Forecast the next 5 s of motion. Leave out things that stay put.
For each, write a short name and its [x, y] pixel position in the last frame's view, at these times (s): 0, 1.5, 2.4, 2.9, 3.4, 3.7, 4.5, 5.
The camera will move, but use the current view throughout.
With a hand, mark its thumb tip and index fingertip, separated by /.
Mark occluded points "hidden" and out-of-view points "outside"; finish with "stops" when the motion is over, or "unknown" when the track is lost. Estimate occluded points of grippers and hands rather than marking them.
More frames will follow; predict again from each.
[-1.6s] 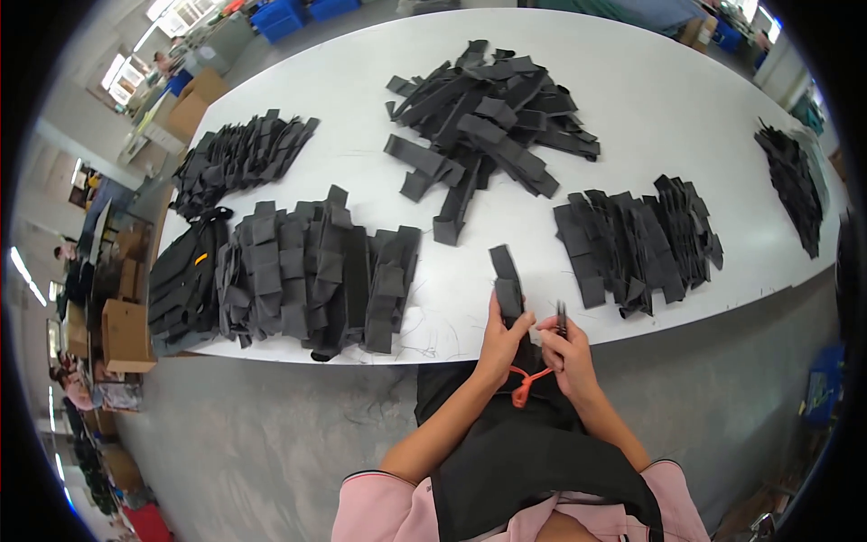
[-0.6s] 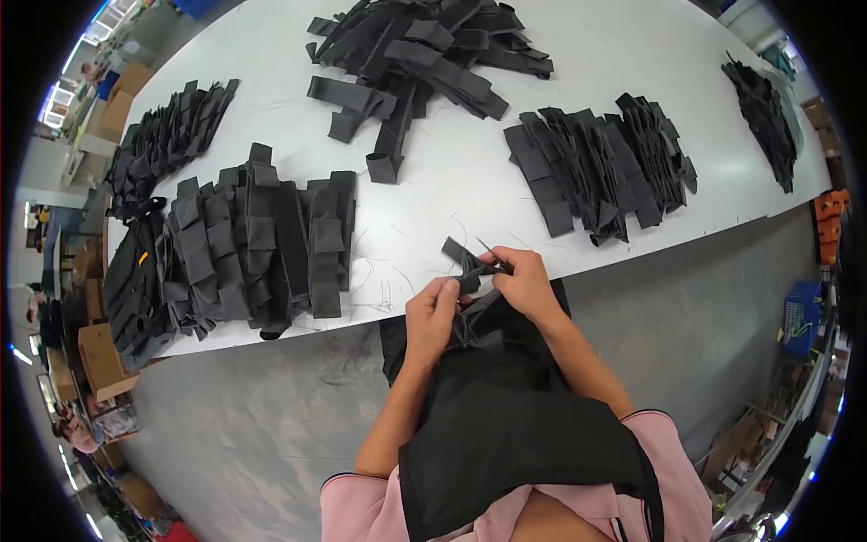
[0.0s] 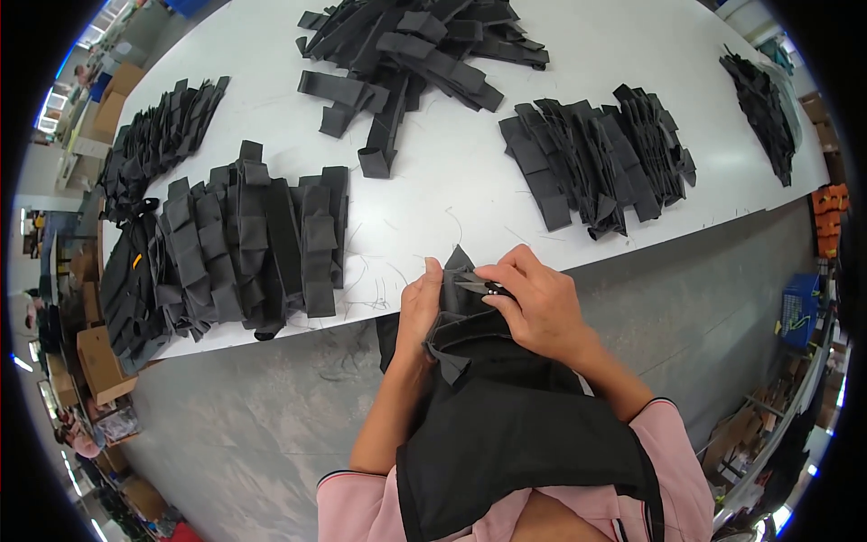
dark gray fabric strap with loops: [455, 301] [451, 319] [454, 295] [448, 283] [439, 281] [439, 279] [415, 265] [433, 258]
black thread snips with orange cord: [488, 289] [484, 305] [485, 313] [485, 287] [481, 307] [479, 305] [467, 269] [472, 292]
left hand: [428, 255]/[460, 283] [435, 264]/[457, 296] [443, 275]/[455, 283] [462, 318]/[442, 280] [460, 309]/[436, 274] [461, 309]/[436, 274] [438, 267]/[439, 251] [414, 253]/[449, 241]
right hand: [493, 298]/[487, 274] [497, 314]/[488, 296] [491, 320]/[484, 303] [484, 300]/[475, 281] [493, 322]/[486, 297] [496, 324]/[489, 301] [467, 285]/[470, 261] [468, 308]/[472, 289]

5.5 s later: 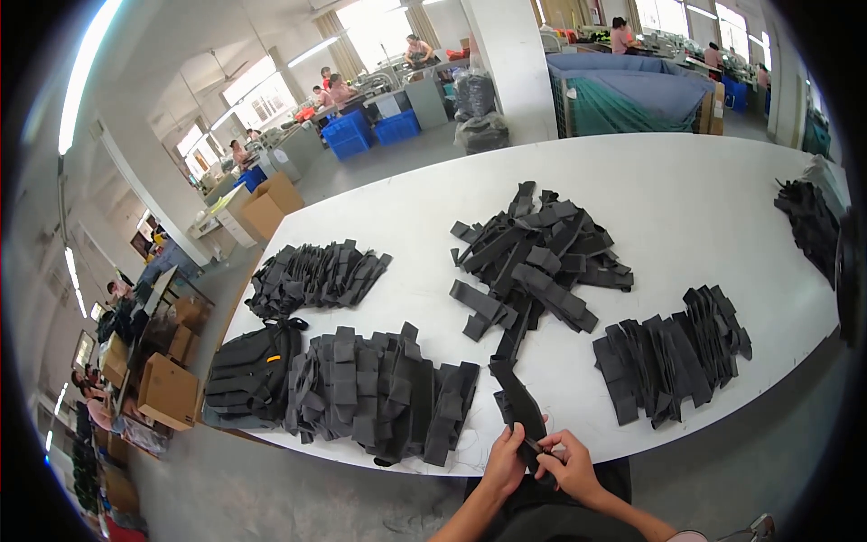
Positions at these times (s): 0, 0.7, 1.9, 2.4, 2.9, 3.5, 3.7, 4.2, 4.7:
black thread snips with orange cord: [549, 453] [540, 471] [545, 470] [544, 471] [548, 453] [546, 459] [544, 458] [545, 471] [562, 453]
left hand: [516, 422]/[534, 415] [509, 411]/[531, 402] [496, 415]/[524, 405] [497, 418]/[526, 406] [503, 427]/[526, 413] [505, 434]/[524, 420] [509, 434]/[525, 424] [504, 432]/[521, 423] [501, 433]/[519, 427]
right hand: [538, 459]/[542, 447] [536, 467]/[538, 465] [547, 473]/[550, 461] [547, 474]/[548, 463] [547, 460]/[548, 445] [545, 465]/[550, 450] [543, 464]/[546, 450] [547, 474]/[549, 463] [557, 462]/[558, 448]

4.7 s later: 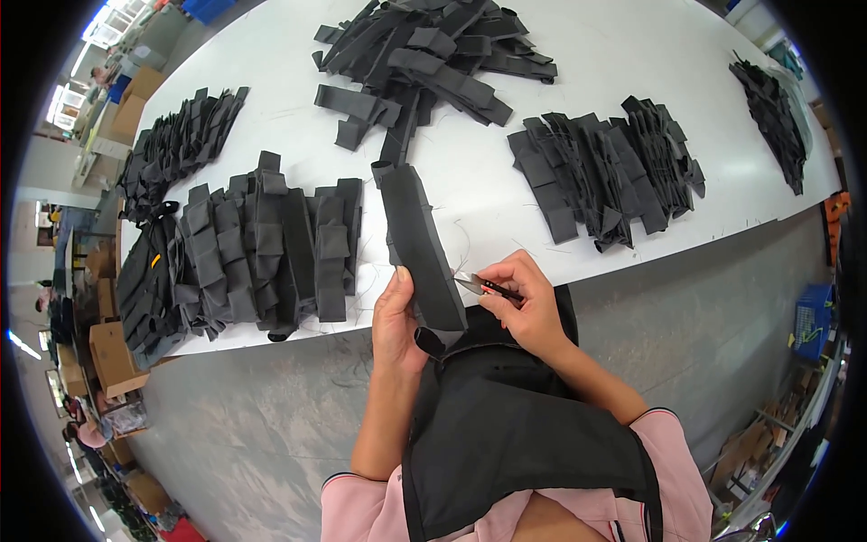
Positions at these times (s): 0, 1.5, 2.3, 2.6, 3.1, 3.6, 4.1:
dark gray fabric strap with loops: [421, 257] [429, 283] [440, 283] [436, 274] [444, 283] [450, 290] [453, 293]
black thread snips with orange cord: [488, 286] [462, 319] [458, 326] [468, 319] [506, 274] [502, 272] [514, 278]
left hand: [399, 267]/[423, 254] [458, 284]/[464, 312] [448, 284]/[452, 312] [427, 279]/[468, 278] [451, 284]/[472, 288] [459, 295]/[478, 303] [462, 296]/[480, 304]
right hand: [484, 299]/[482, 280] [462, 330]/[461, 312] [457, 330]/[458, 317] [454, 331]/[460, 299] [506, 283]/[510, 258] [501, 279]/[501, 260] [506, 282]/[509, 264]

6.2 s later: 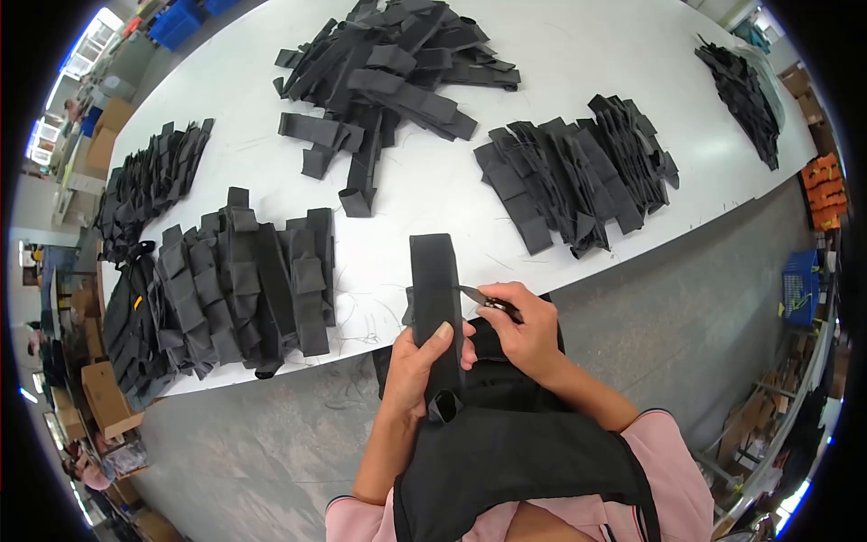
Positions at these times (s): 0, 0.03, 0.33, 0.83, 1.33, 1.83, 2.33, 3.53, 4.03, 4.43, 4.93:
dark gray fabric strap with loops: [438, 320] [438, 320] [447, 323] [450, 329] [456, 343] [455, 344] [453, 355] [440, 296] [452, 302] [450, 330] [444, 328]
black thread snips with orange cord: [490, 302] [494, 302] [484, 300] [478, 302] [502, 273] [494, 287] [504, 276] [514, 279] [492, 270] [470, 259] [492, 310]
left hand: [449, 323]/[467, 330] [449, 323]/[467, 330] [449, 318]/[446, 289] [455, 325]/[443, 295] [434, 297]/[453, 263] [434, 296]/[450, 264] [438, 301]/[471, 276] [463, 309]/[446, 268] [479, 319]/[446, 258] [452, 313]/[461, 307] [450, 316]/[454, 309]
right hand: [486, 305]/[489, 292] [486, 305]/[488, 292] [486, 307]/[485, 285] [479, 311]/[475, 293] [488, 285]/[493, 258] [478, 285]/[470, 268] [512, 284]/[507, 262] [514, 287]/[512, 268] [463, 277]/[467, 271] [453, 275]/[454, 270] [494, 315]/[491, 297]

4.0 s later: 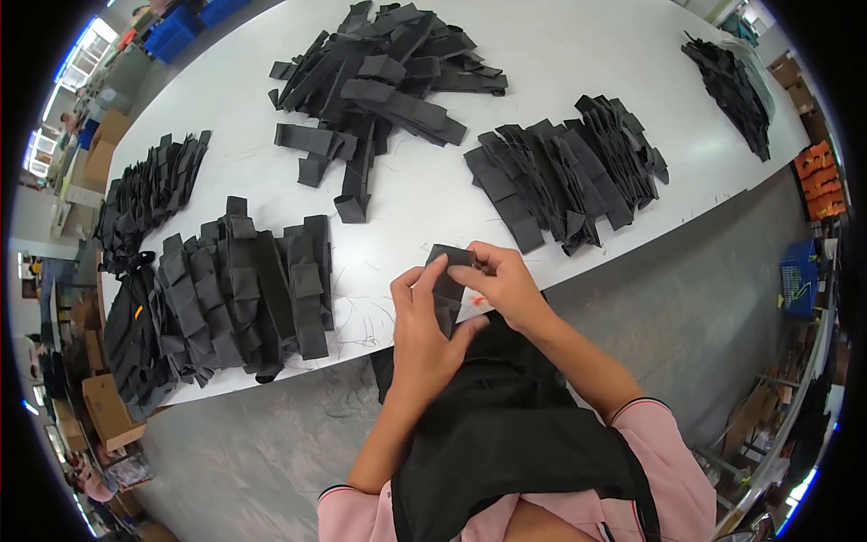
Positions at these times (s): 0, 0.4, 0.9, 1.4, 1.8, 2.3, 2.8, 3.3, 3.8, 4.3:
dark gray fabric strap with loops: [446, 301] [445, 328] [439, 326] [445, 330] [441, 331] [439, 330] [449, 345] [430, 325] [437, 331] [436, 350]
black thread snips with orange cord: [484, 268] [462, 259] [485, 307] [470, 311] [484, 304] [495, 302] [481, 335] [471, 354] [460, 350] [451, 344]
left hand: [472, 317]/[438, 257] [446, 312]/[456, 306] [445, 314]/[448, 308] [457, 318]/[454, 311] [449, 319]/[451, 310] [446, 316]/[450, 310] [454, 337]/[454, 335] [436, 324]/[430, 315] [440, 329]/[438, 319] [447, 359]/[449, 340]
right hand: [456, 277]/[460, 270] [446, 275]/[448, 271] [487, 313]/[483, 294] [474, 317]/[469, 299] [485, 311]/[483, 292] [491, 311]/[491, 293] [463, 339]/[466, 330] [463, 351]/[453, 332] [454, 359]/[437, 339] [462, 346]/[447, 332]

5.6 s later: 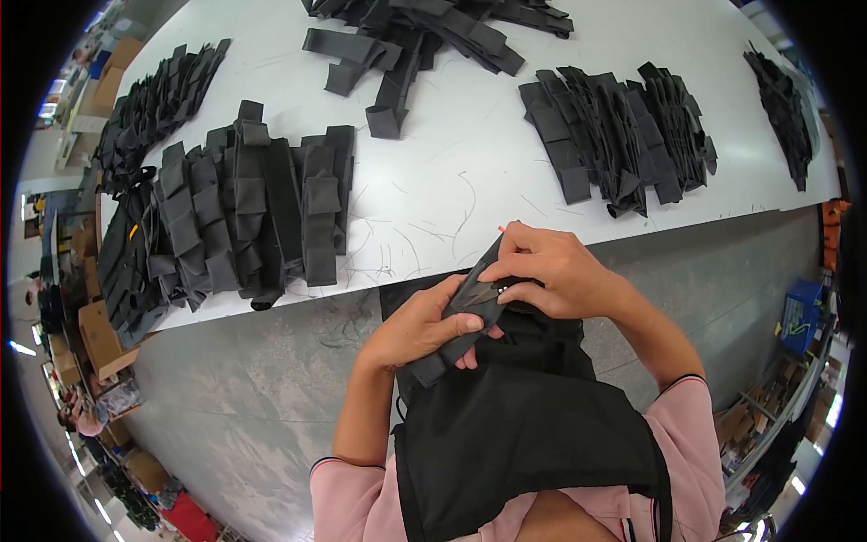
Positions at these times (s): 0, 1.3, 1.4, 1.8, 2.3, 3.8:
dark gray fabric strap with loops: [466, 309] [444, 257] [440, 257] [448, 260] [456, 262] [474, 261]
black thread snips with orange cord: [497, 290] [494, 300] [528, 280] [509, 244] [513, 247] [495, 255]
left hand: [485, 318]/[488, 299] [440, 253]/[454, 249] [439, 253]/[451, 248] [452, 261]/[456, 254] [459, 264]/[463, 256] [480, 276]/[476, 257]
right hand: [505, 295]/[490, 276] [503, 307]/[497, 284] [529, 287]/[530, 261] [504, 254]/[508, 229] [510, 252]/[517, 232] [496, 258]/[495, 236]

